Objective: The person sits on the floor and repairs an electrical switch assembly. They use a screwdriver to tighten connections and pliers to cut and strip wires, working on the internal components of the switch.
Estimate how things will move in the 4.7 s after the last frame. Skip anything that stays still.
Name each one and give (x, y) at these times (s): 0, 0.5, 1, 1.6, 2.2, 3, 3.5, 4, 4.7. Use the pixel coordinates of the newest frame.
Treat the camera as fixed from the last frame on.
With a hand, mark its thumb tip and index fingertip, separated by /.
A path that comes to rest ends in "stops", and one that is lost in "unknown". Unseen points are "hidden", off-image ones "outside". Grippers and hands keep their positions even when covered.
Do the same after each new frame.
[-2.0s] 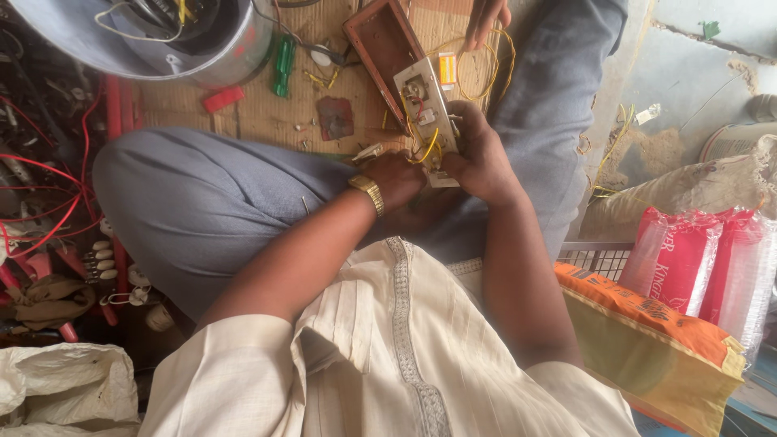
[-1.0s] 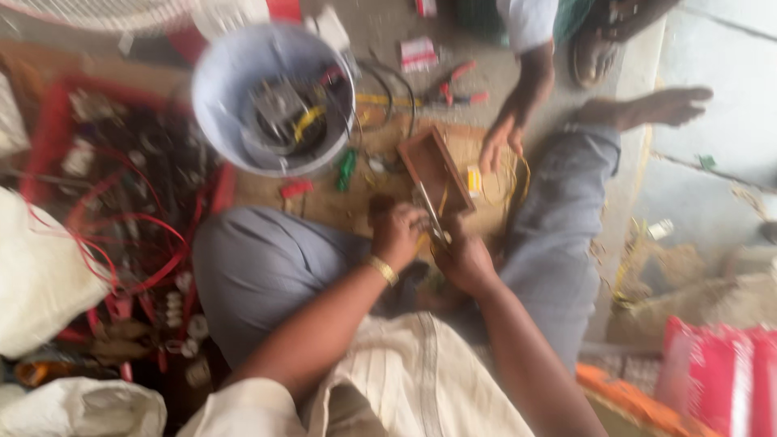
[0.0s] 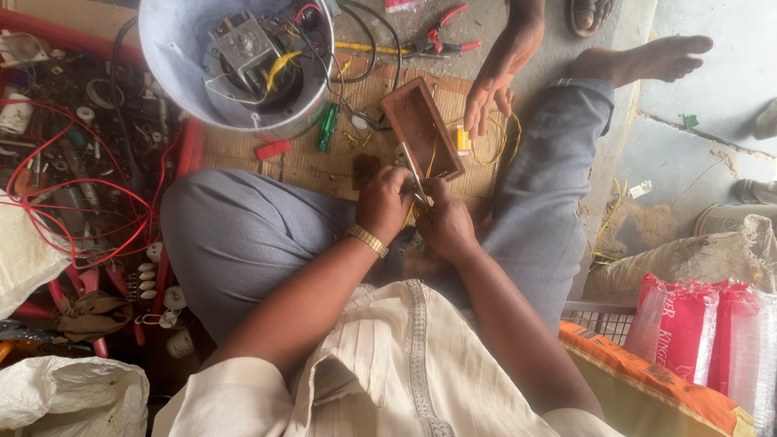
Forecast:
white switch plate with wiring: (414, 175) (415, 175) (418, 172) (446, 178) (444, 178) (438, 180) stops
left hand: (414, 192)/(411, 179) (404, 198)/(410, 192) (405, 194)/(413, 193) (374, 233)/(378, 234) (354, 225)/(351, 234) (335, 201)/(332, 208) (373, 206)/(379, 201) (407, 177)/(404, 176) (413, 187)/(414, 186)
right hand: (423, 213)/(425, 183) (425, 212)/(426, 182) (430, 212)/(432, 183) (461, 212)/(458, 175) (465, 215)/(461, 178) (460, 219)/(456, 180) (455, 213)/(452, 175) stops

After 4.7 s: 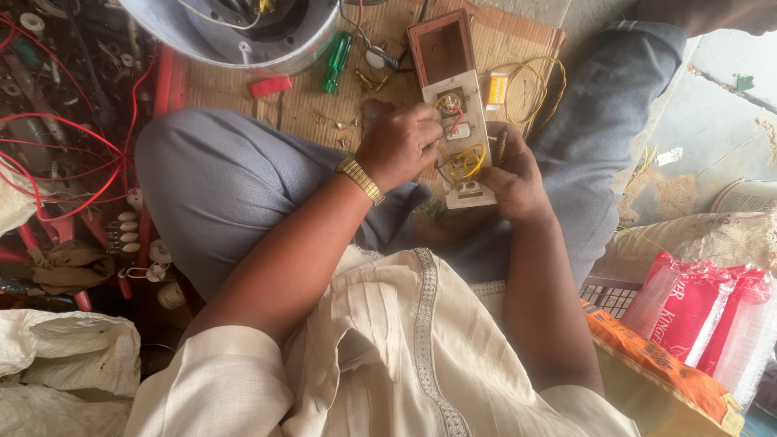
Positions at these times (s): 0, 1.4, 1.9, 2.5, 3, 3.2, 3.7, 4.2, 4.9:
white switch plate with wiring: (461, 140) (460, 140) (456, 140) (458, 139) (465, 137) (464, 138) (464, 139) (460, 139) (443, 143)
left hand: (433, 141)/(434, 140) (436, 137)/(436, 130) (436, 138)/(435, 133) (436, 136)/(438, 129) (419, 134)/(438, 109) (428, 128)/(439, 109) (418, 134)/(439, 110) (420, 139)/(441, 112) (438, 138)/(431, 122)
right hand: (479, 175)/(480, 132) (481, 179)/(471, 122) (476, 178)/(470, 122) (478, 177)/(473, 122) (485, 179)/(476, 116) (484, 179)/(475, 119) (484, 180)/(473, 121) (480, 182)/(475, 119) (443, 196)/(455, 139)

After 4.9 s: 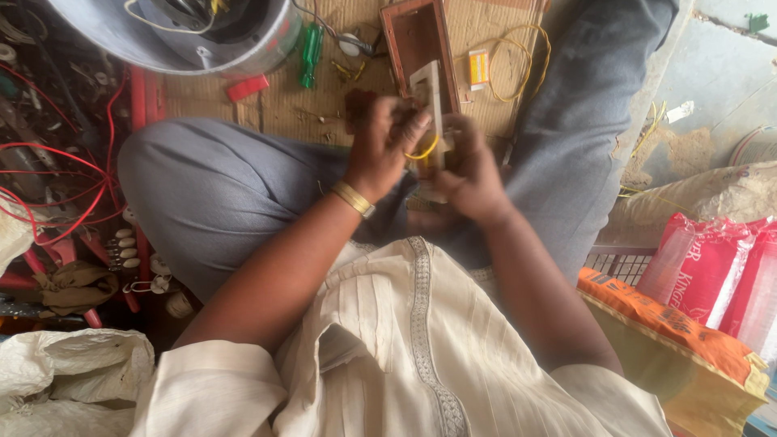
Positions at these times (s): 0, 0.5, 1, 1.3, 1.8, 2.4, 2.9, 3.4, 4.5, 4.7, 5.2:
white switch plate with wiring: (430, 125) (397, 145) (379, 162) (380, 162) (376, 163) (383, 162) (384, 166) (389, 166) stops
small yellow-handled screwdriver: hidden hidden (431, 173) (402, 165) hidden hidden hidden hidden (425, 169) (435, 169) (428, 169)
left hand: (424, 121)/(416, 104) (395, 132)/(395, 126) (368, 168)/(381, 131) (374, 174)/(387, 133) (378, 169)/(392, 152) (387, 170)/(399, 149) (390, 172)/(403, 151) (396, 173)/(408, 164) (393, 165)/(396, 165) (395, 166)/(410, 155) (394, 169)/(414, 151)
right hand: (435, 179)/(442, 119) (383, 203)/(414, 135) (428, 188)/(429, 163) (393, 173)/(404, 152) (445, 185)/(442, 162) (432, 184)/(432, 171) (429, 178)/(441, 156) (425, 169)/(442, 169) (427, 172)/(448, 171) (433, 176)/(451, 168) (423, 174)/(446, 173)

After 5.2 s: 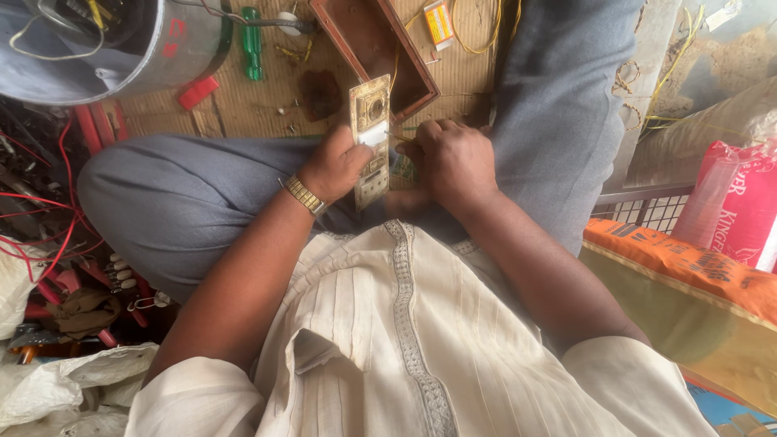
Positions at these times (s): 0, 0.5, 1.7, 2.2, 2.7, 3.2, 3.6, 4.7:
white switch plate with wiring: (370, 141) (376, 141) (370, 140) (352, 123) (360, 127) (380, 134) (385, 133) (390, 131)
small yellow-handled screwdriver: (407, 141) hidden (404, 145) (421, 125) (408, 128) (396, 151) (395, 147) (411, 142)
left hand: (370, 147)/(389, 123) (374, 148)/(392, 123) (368, 147)/(388, 122) (328, 112)/(350, 98) (341, 125)/(342, 128) (365, 148)/(352, 134) (373, 148)/(362, 139) (385, 149)/(377, 143)
right hand: (402, 147)/(427, 142) (418, 177)/(425, 144) (411, 150)/(403, 140) (406, 150)/(409, 128) (392, 155)/(387, 137) (410, 164)/(402, 148) (415, 163)/(400, 145) (410, 141)/(433, 139)

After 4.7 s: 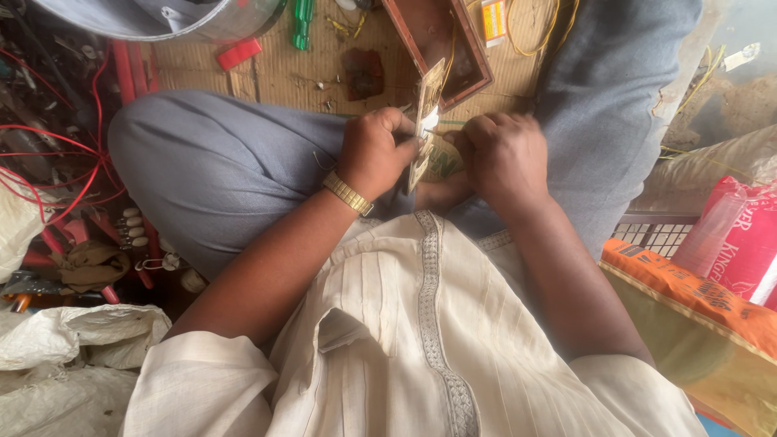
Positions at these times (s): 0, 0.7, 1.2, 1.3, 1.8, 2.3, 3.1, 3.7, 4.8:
white switch plate with wiring: (426, 124) (430, 121) (430, 121) (430, 121) (429, 120) (431, 123) (468, 112) (437, 113) (439, 116)
small yellow-handled screwdriver: (447, 137) (457, 139) (458, 136) (454, 136) (457, 138) (451, 135) (509, 111) (518, 99) (441, 110)
left hand: (417, 141)/(411, 134) (423, 138)/(416, 131) (425, 135)/(419, 132) (426, 137)/(417, 132) (421, 134)/(414, 129) (421, 137)/(414, 133) (408, 96)/(406, 77) (417, 108)/(423, 93) (421, 113)/(425, 94)
right hand: (446, 136)/(470, 137) (453, 148)/(468, 133) (454, 142)/(473, 137) (453, 145)/(469, 139) (453, 144)/(469, 133) (458, 145)/(451, 134) (490, 139)/(485, 116) (507, 114)/(515, 107) (445, 121)/(446, 105)

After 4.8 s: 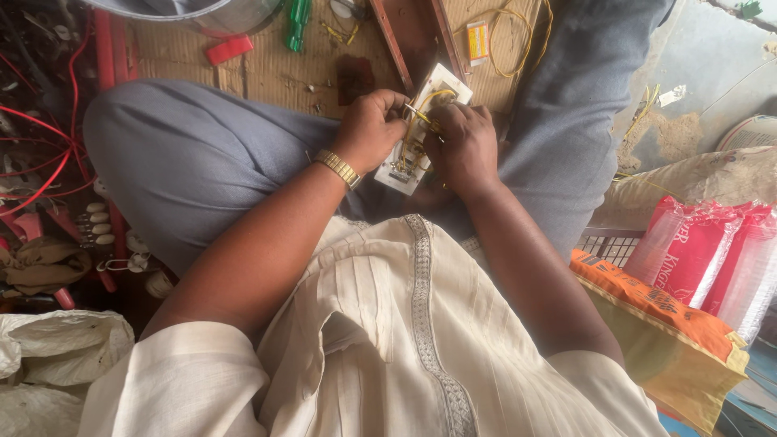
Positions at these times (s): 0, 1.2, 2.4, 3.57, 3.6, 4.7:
small yellow-handled screwdriver: (427, 121) (443, 111) (454, 102) (447, 112) stops
left hand: (407, 124)/(410, 106) (405, 121)/(417, 106) (400, 101)/(400, 75) (428, 121)/(421, 113) (430, 116)/(421, 116) (419, 128)/(414, 114)
right hand: (431, 132)/(433, 116) (444, 122)/(452, 111) (448, 116)/(452, 104) (438, 125)/(443, 117) stops

